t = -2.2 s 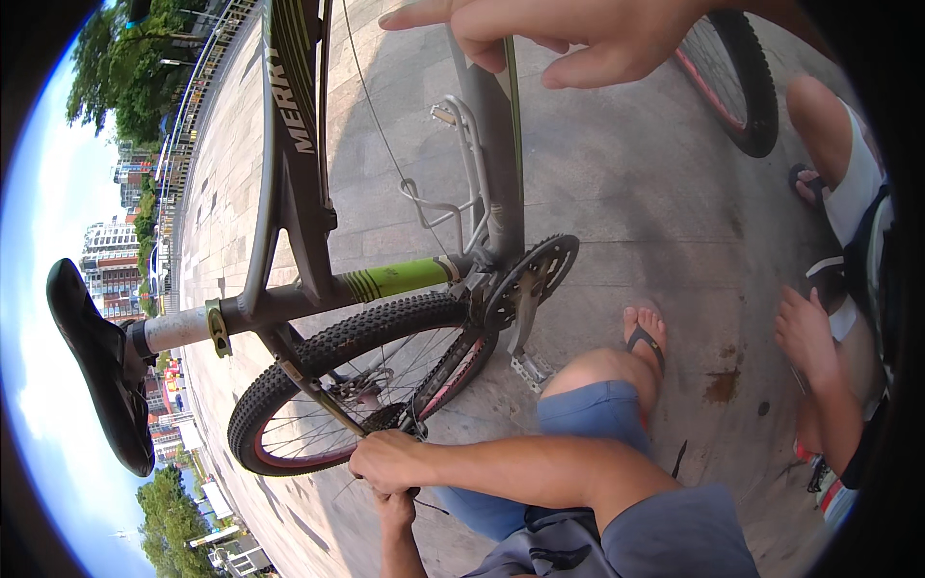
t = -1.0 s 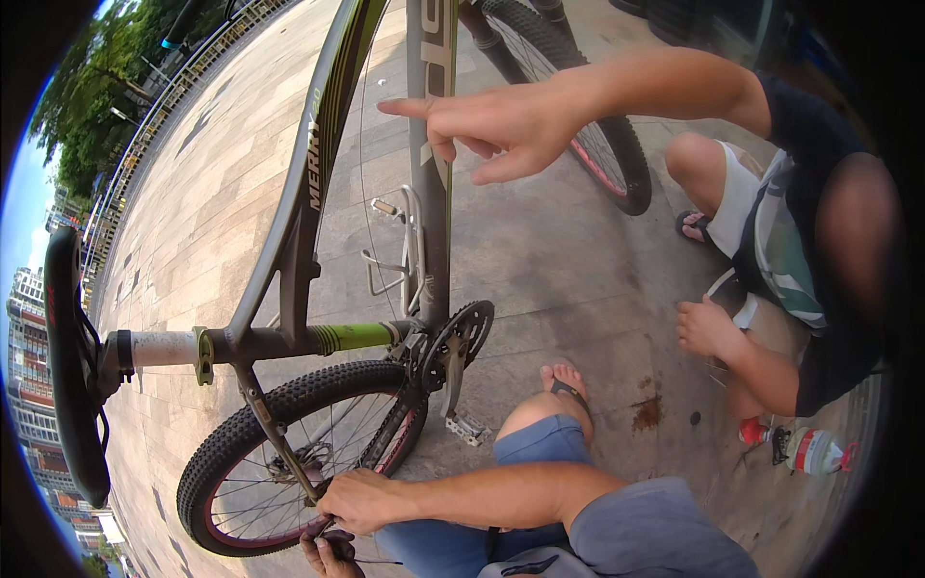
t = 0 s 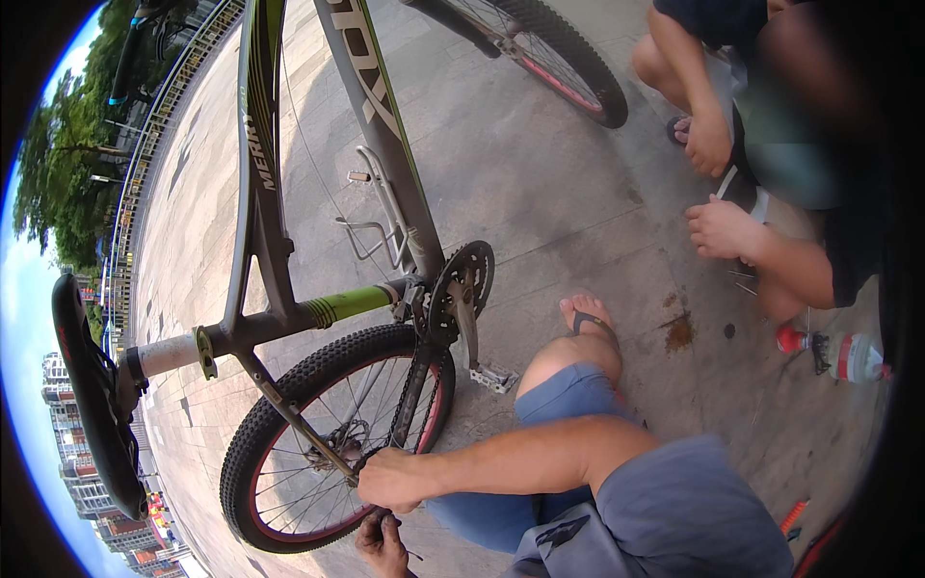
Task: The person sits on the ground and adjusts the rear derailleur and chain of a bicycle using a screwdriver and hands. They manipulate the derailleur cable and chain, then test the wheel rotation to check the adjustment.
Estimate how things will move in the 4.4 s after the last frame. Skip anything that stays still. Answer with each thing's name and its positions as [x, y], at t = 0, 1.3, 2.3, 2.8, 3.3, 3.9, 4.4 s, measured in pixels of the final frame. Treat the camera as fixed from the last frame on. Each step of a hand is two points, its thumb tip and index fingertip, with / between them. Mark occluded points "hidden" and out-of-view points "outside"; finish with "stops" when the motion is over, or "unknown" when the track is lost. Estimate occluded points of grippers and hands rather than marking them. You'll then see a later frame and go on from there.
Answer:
white cable housing with black end caps: [393, 540] [392, 549] [348, 516] [350, 401] [340, 341] [322, 341] [321, 334]
thin steel derailleur cable: [301, 130] [310, 158] hidden hidden hidden hidden hidden
left hand: [389, 517]/[385, 510] [391, 519]/[388, 517] [348, 507]/[344, 487] [356, 398]/[312, 370] [376, 399]/[362, 391] [345, 419]/[337, 405] [319, 407]/[311, 388]
right hand: [402, 494]/[395, 491] [298, 225]/[291, 188] [362, 466]/[357, 458] [331, 361]/[337, 357] [310, 254]/[317, 258] [304, 245]/[312, 246] [308, 234]/[312, 241]

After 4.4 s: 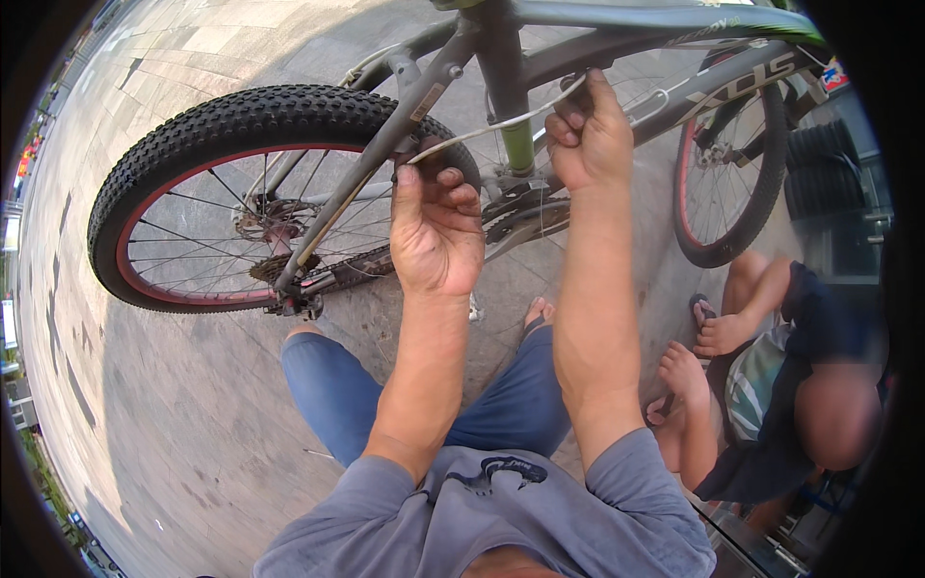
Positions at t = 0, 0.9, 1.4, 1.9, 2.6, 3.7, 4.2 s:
white cable housing with black end caps: [500, 124] [528, 115] [527, 119] [479, 167] [262, 346] [355, 463] [365, 465]
left hand: [399, 170]/[411, 146] [435, 126]/[440, 114] [424, 143]/[434, 124] [375, 223]/[386, 209] [273, 341]/[270, 316] [336, 438]/[335, 442] [347, 458]/[345, 463]
right hand: [594, 71]/[586, 77] [607, 70]/[590, 70] [597, 70]/[591, 73] [552, 101]/[550, 98] [325, 307]/[319, 285] [387, 276]/[386, 262] [375, 290]/[379, 268]

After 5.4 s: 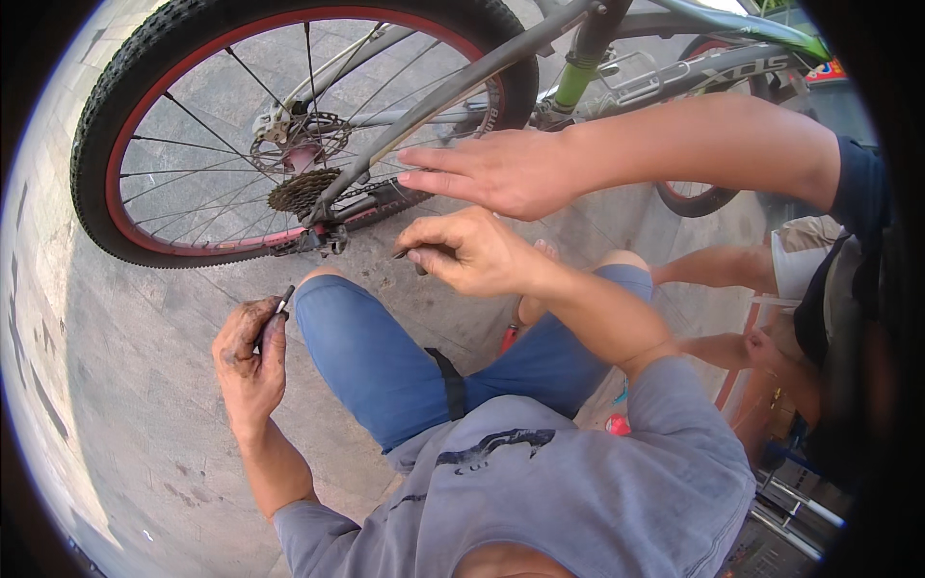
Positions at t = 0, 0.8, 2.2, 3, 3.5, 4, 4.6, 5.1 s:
white cable housing with black end caps: [266, 329] [342, 269] [337, 321] [373, 299] [383, 283] [374, 227] [394, 294] [361, 288]
thin steel derailleur cable: [400, 256] [420, 227] [436, 265] [491, 235] [512, 211] [518, 176] [456, 243] [440, 242]
left hand: [274, 319]/[273, 302] [354, 269]/[364, 248] [388, 303]/[398, 282] [265, 274]/[256, 248] [284, 270]/[271, 241] [258, 288]/[260, 268] [407, 286]/[407, 263] [381, 280]/[382, 264]
right hand: [418, 253]/[401, 245] [455, 226]/[445, 210] [453, 263]/[446, 241] [482, 251]/[482, 243] [508, 223]/[504, 214] [510, 191]/[507, 183] [459, 258]/[441, 234] [466, 234]/[455, 224]

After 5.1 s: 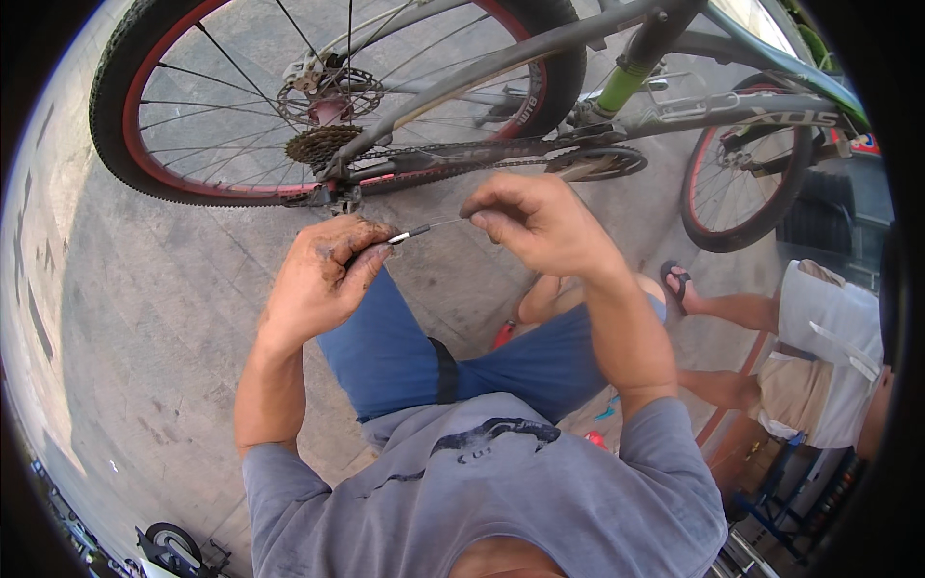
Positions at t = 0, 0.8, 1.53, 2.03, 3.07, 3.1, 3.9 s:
white cable housing with black end caps: [361, 253] [344, 250] [324, 252] [327, 247] [307, 254] [306, 254] [316, 242]
thin steel derailleur cable: [452, 221] [481, 222] [468, 218] [500, 203] [461, 201] stops
left hand: [383, 248]/[388, 232] [386, 251]/[389, 235] [392, 244]/[395, 229] [414, 235]/[415, 220] [381, 233]/[383, 216] [380, 233]/[383, 216] [401, 233]/[399, 216]
right hand: [481, 218]/[472, 206] [503, 231]/[494, 211] [486, 220]/[491, 209] [496, 212]/[487, 172] [484, 200]/[481, 194] [482, 202]/[480, 195] [462, 221]/[461, 203]

